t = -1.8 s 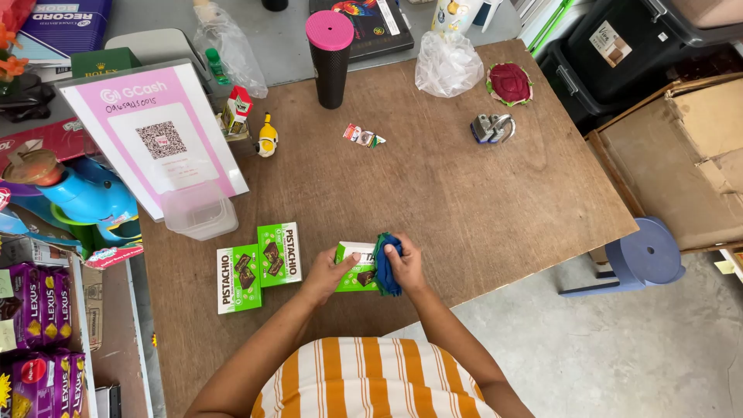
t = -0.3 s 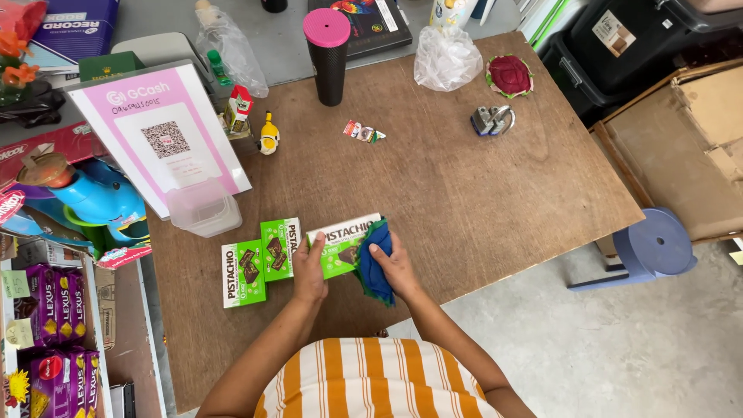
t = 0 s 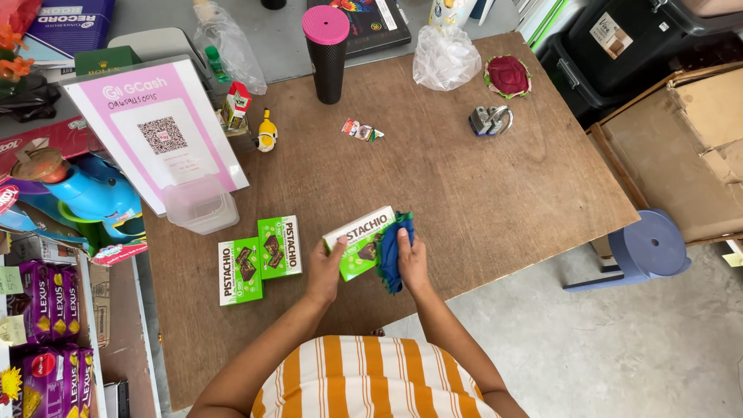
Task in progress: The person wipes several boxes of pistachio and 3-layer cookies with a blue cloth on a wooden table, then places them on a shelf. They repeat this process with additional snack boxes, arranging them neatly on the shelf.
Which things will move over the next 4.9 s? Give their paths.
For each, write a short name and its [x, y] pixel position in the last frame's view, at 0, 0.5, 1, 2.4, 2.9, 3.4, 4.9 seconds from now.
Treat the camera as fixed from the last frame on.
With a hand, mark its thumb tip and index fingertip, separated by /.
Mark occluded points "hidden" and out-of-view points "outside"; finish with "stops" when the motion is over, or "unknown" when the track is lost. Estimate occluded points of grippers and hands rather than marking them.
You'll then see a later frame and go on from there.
green and white pistachio chocolate box: [361, 242] [362, 237] [292, 220] [250, 381] outside outside hidden
blue cloth with green edge: [394, 252] [386, 260] [363, 260] [357, 287] hidden hidden hidden
left hand: [342, 239]/[346, 238] [348, 248]/[348, 247] [274, 235]/[275, 234] outside outside outside unknown
right hand: [401, 231]/[393, 240] [390, 240]/[392, 230] [362, 246]/[370, 236] [275, 350]/[258, 339] outside outside unknown

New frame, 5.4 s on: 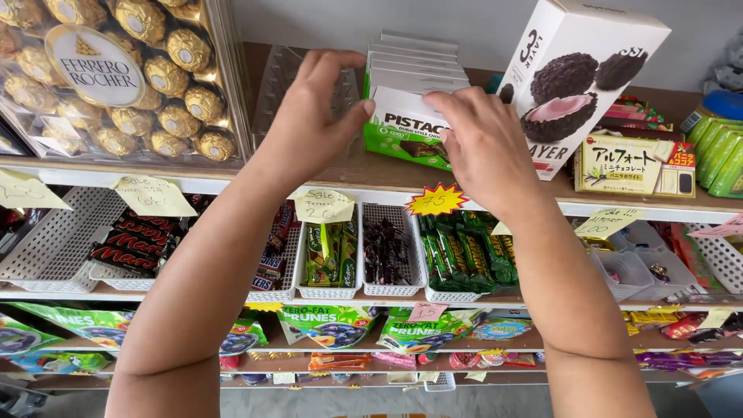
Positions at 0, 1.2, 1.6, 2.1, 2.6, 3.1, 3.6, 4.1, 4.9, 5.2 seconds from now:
left hand: [369, 106]/[360, 60] [365, 132]/[366, 71] [365, 122]/[366, 74] [367, 113]/[367, 76] [367, 110]/[365, 74] [375, 105]/[364, 61] [502, 313]/[504, 276] outside outside outside
right hand: [449, 133]/[432, 97] [430, 156]/[417, 86] [430, 153]/[417, 83] [430, 150]/[417, 81] [428, 147]/[416, 76] [438, 140]/[450, 63] [575, 362]/[664, 398] outside outside outside

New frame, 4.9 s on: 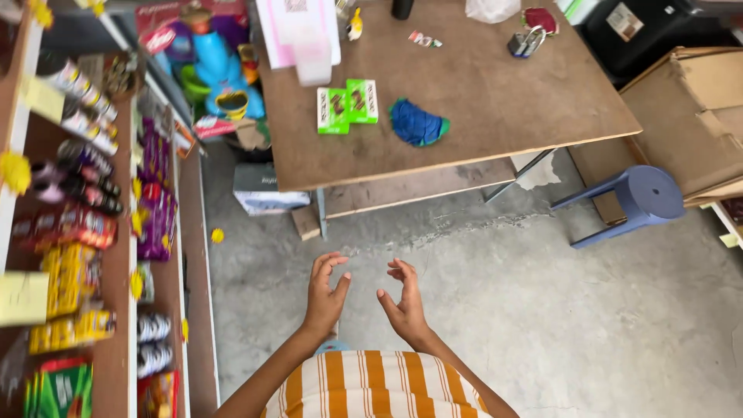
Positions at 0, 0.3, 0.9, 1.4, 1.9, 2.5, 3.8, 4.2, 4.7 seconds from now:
green and white pistachio chocolate box: [362, 101] [362, 101] [362, 101] [362, 101] [363, 101] [366, 98] [397, 107] [407, 89] [395, 84]
blue cloth with green edge: [417, 123] [417, 123] [417, 123] [417, 123] [417, 123] [417, 123] [418, 77] [432, 60] [415, 52]
left hand: [348, 276]/[346, 262] [333, 189]/[334, 176] [381, 118]/[377, 107] [371, 111]/[359, 93] [367, 125]/[362, 100] [368, 102]/[359, 84] [394, 107]/[391, 104] [400, 91]/[398, 80] [389, 84]/[388, 72]
right hand: [380, 292]/[396, 259] [370, 222]/[388, 193] [408, 144]/[413, 128] [393, 113]/[394, 105] [374, 108]/[375, 107] [377, 110]/[378, 106] [430, 83]/[436, 73] [429, 71]/[437, 46] [414, 65]/[423, 44]

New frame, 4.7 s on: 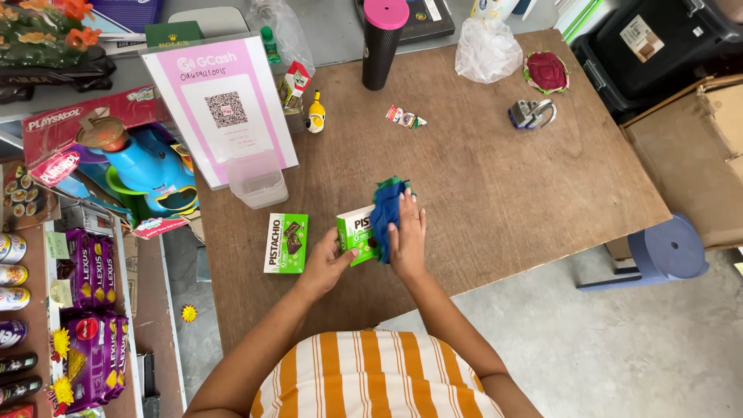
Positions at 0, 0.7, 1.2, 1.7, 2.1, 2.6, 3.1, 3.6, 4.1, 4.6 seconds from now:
green and white pistachio chocolate box: [367, 232] [355, 251] [360, 219] [372, 238] [342, 239] [309, 236] [325, 270] [305, 338] outside outside
blue cloth with green edge: [388, 217] [357, 246] [388, 240] [410, 229] [372, 261] [366, 261] [365, 274] [365, 274] [365, 274] hidden
left hand: [357, 251]/[355, 227] [356, 261]/[359, 251] [332, 225]/[335, 213] [353, 238]/[349, 227] [322, 230]/[318, 227] [287, 232]/[283, 231] [304, 268]/[298, 260] [289, 335]/[283, 331] outside outside
right hand: [389, 225]/[399, 196] [359, 241]/[363, 220] [407, 229]/[395, 216] [422, 222]/[408, 224] [386, 240]/[365, 240] [371, 256]/[374, 244] [362, 257]/[358, 232] [325, 316]/[312, 304] outside outside

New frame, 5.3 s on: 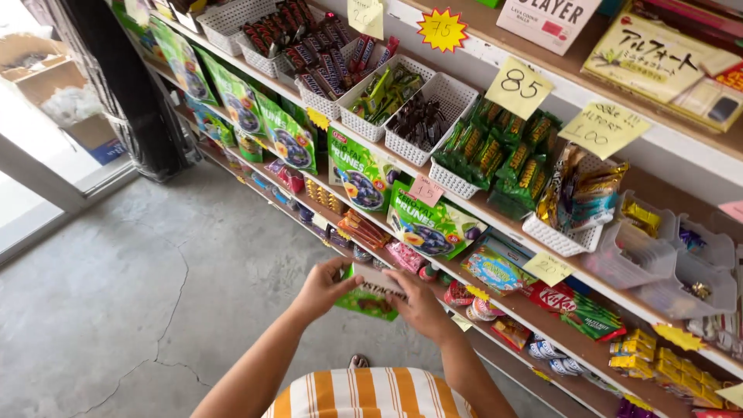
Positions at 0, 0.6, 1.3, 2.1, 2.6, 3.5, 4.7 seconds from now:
green and white pistachio chocolate box: [374, 291] [438, 19] outside outside outside outside outside
left hand: [361, 278]/[360, 266] [357, 46]/[351, 15] outside outside outside outside outside
right hand: [386, 297]/[384, 272] [460, 52]/[467, 15] outside [469, 0]/outside outside outside outside

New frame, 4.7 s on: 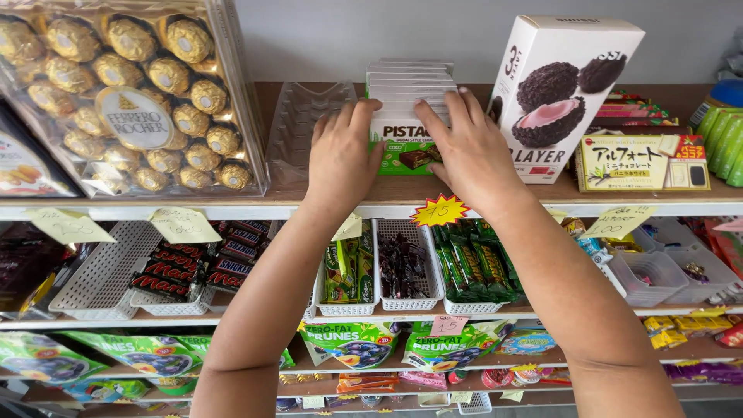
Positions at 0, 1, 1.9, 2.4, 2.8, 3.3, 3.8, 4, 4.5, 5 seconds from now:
left hand: [381, 143]/[375, 105] outside outside outside outside outside outside outside outside outside
right hand: [434, 170]/[421, 103] outside outside outside outside outside outside outside outside outside

